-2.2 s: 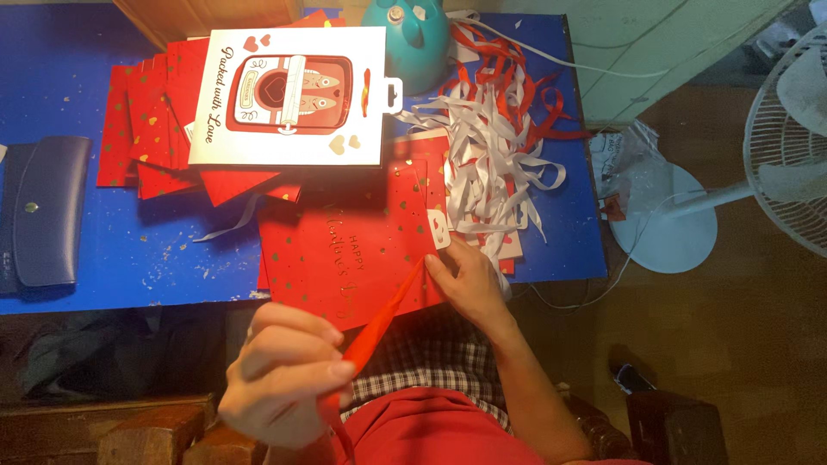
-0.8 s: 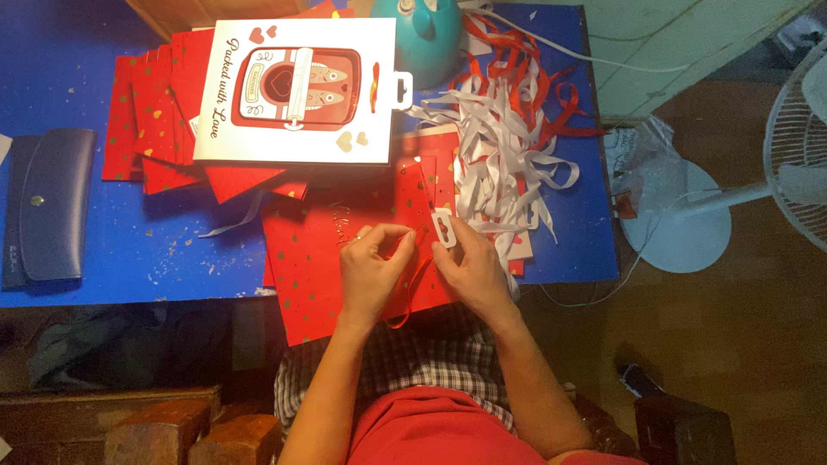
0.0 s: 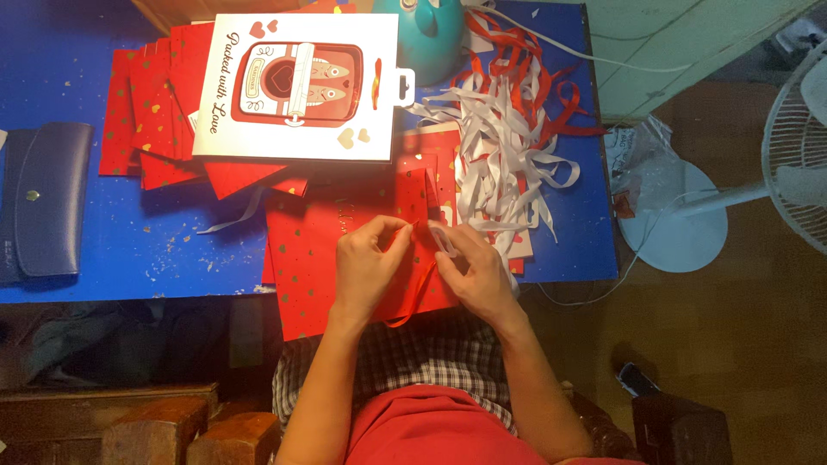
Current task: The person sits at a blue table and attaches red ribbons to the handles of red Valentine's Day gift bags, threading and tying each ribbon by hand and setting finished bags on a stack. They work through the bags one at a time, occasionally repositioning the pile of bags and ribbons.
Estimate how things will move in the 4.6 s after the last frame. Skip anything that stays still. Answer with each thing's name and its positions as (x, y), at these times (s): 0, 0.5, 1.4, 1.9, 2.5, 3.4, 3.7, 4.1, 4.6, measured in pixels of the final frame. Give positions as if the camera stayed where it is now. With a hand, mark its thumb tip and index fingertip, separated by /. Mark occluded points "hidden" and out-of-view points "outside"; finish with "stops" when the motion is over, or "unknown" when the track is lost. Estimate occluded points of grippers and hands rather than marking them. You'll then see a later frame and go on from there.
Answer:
red ribbon: (416, 294) (410, 309) (416, 306) (415, 304) (428, 245) (436, 234) (422, 250) (423, 246) (436, 229)
left hand: (407, 227)/(402, 225) (409, 238)/(407, 237) (423, 236)/(405, 240) stops
right hand: (439, 256)/(432, 223) (433, 276)/(430, 243) (426, 243)/(427, 238) (425, 245)/(425, 236) (427, 248)/(426, 236) (455, 229)/(454, 229) (429, 253)/(422, 237) (423, 250)/(423, 237) (445, 238)/(443, 231)

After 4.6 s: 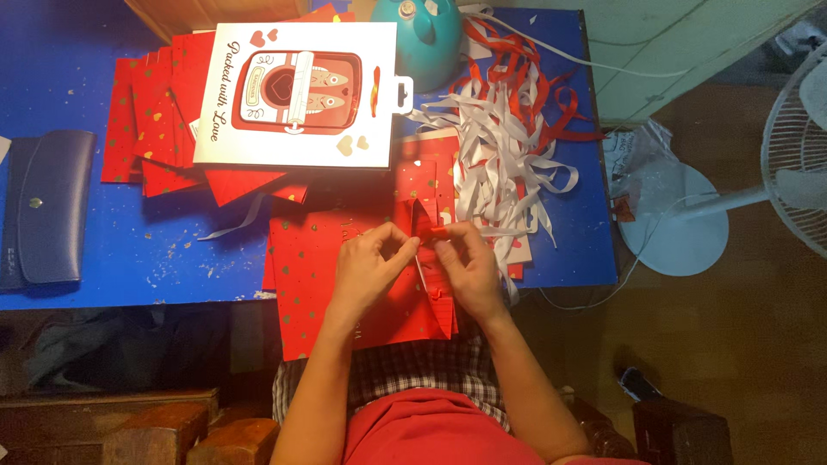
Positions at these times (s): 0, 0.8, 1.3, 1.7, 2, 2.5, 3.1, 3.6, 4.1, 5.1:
red Valentine's gift bag: (351, 278) (348, 292) (356, 297) (344, 266) (346, 273) (245, 97) stops
red ribbon: (435, 234) hidden hidden hidden hidden (315, 62) stops
red ribbon: hidden hidden hidden hidden hidden hidden hidden hidden (515, 95) (442, 209)
left hand: (417, 242)/(403, 249) (409, 248)/(395, 261) (392, 266)/(377, 292) (373, 259)/(370, 280) (398, 292)/(393, 301) (406, 272)/(399, 285) (473, 265)/(442, 210) (459, 261)/(437, 210) (458, 257)/(439, 214) (392, 208)/(399, 208)
right hand: (444, 243)/(443, 236) (425, 270)/(416, 234) (416, 295)/(408, 287) (431, 311)/(456, 233) (453, 252)/(443, 235) (426, 197)/(421, 154) (482, 208)/(473, 194) (517, 168)/(518, 152) (502, 94)/(516, 86) (484, 236)/(477, 225)

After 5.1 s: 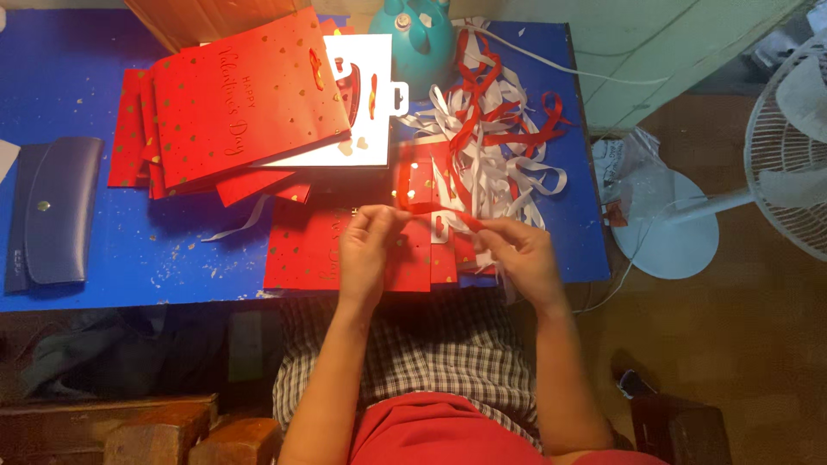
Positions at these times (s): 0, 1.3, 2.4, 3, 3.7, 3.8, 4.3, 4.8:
red ribbon: (439, 211) (462, 229) (510, 271) (420, 274) (417, 274) (399, 264) (394, 259) (356, 264)
left hand: (390, 209)/(398, 209) (437, 265)/(405, 210) (399, 254)/(408, 247) (411, 273)/(414, 272) (403, 272)/(405, 268) (394, 263)/(397, 261) stops
right hand: (480, 237)/(473, 226) (527, 224)/(520, 222) (433, 246)/(432, 230) (428, 272)/(430, 266) (426, 276)/(434, 270) (426, 276)/(433, 269) (429, 277)/(435, 270) (429, 278)/(420, 259)

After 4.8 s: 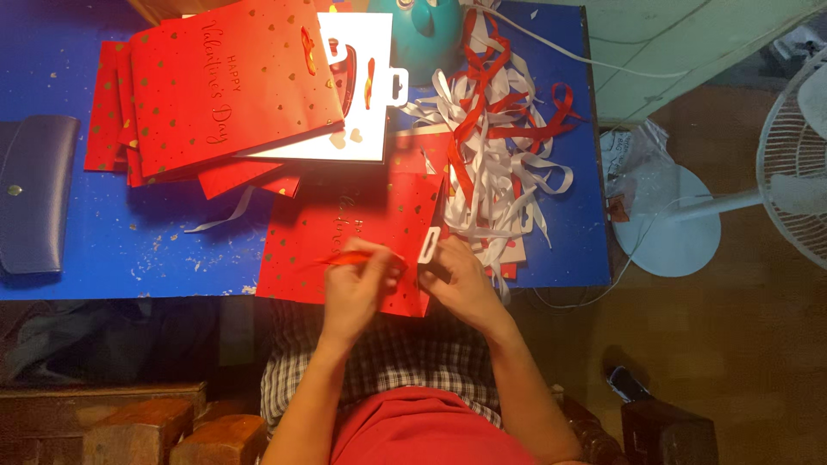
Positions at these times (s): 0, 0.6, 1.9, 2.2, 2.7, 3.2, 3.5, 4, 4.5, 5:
red ribbon: (349, 258) (368, 269) (408, 265) (407, 264) (408, 263) (409, 263) (411, 262) (407, 265) (409, 265) (437, 237)
left hand: (386, 252)/(389, 256) (321, 269)/(332, 260) (403, 220)/(402, 216) (403, 220)/(401, 217) (404, 217)/(401, 216) (409, 213)/(402, 216) (414, 212)/(404, 215) stops
right hand: (423, 275)/(415, 255) (425, 254)/(426, 248) (425, 252)/(433, 203) (424, 251)/(427, 205) (423, 253)/(420, 209) (434, 231)/(422, 200) (440, 216)/(425, 210) (428, 216)/(430, 214) (419, 220)/(421, 211) (425, 218)/(422, 209)

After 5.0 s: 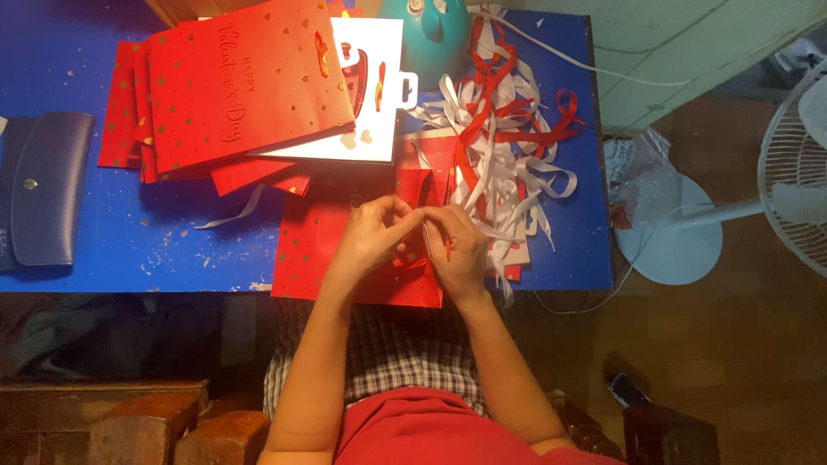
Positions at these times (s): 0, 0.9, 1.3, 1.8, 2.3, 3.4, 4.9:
red Valentine's gift bag: (358, 238) (359, 238) (359, 238) (358, 237) (351, 249) (368, 259) (349, 244)
red ribbon: (442, 239) (444, 218) (449, 207) (455, 203) (448, 238) hidden hidden
left hand: (424, 211)/(412, 221) (424, 208)/(413, 218) (423, 209)/(413, 219) (418, 207)/(415, 221) (421, 216)/(409, 225) (441, 217)/(437, 222) (464, 237)/(435, 204)
right hand: (431, 219)/(428, 210) (435, 212)/(439, 199) (466, 198)/(461, 198) (464, 219)/(451, 200) (436, 233)/(430, 198) (476, 222)/(465, 189) (490, 166)/(484, 158)

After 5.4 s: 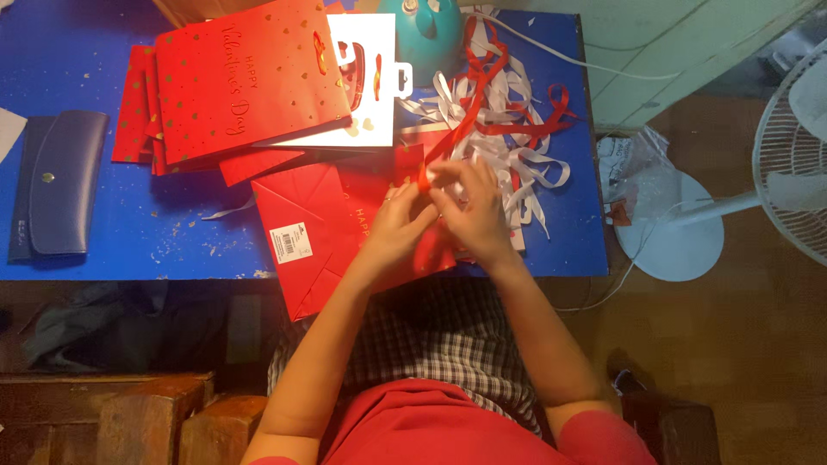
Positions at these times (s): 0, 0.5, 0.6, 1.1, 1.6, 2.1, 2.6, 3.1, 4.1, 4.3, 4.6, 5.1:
red Valentine's gift bag: (349, 235) (349, 235) (349, 235) (349, 235) (349, 235) (336, 235) stops
red ribbon: (439, 155) (418, 181) (421, 181) (442, 195) (451, 210) (517, 207) (472, 216) (455, 201) (451, 202) (454, 203) (398, 242) (391, 233)
left hand: (452, 198)/(445, 177) (407, 164)/(425, 161) (408, 165)/(424, 160) (400, 163)/(409, 157) (453, 204)/(450, 191) (440, 250)/(423, 204) (402, 228)/(394, 202) (393, 237)/(389, 210) (403, 251)/(403, 246) (397, 246)/(397, 245) (384, 221)/(386, 225) (377, 211)/(376, 214)
right hand: (437, 192)/(437, 167) (457, 213)/(458, 207) (455, 216)/(456, 208) (494, 197)/(490, 189) (447, 195)/(444, 184) (560, 157)/(557, 138) (444, 203)/(441, 185) (411, 242)/(412, 237) (416, 249)/(423, 246) (418, 252)/(422, 245) (417, 252)/(420, 246) (413, 249)/(415, 240)

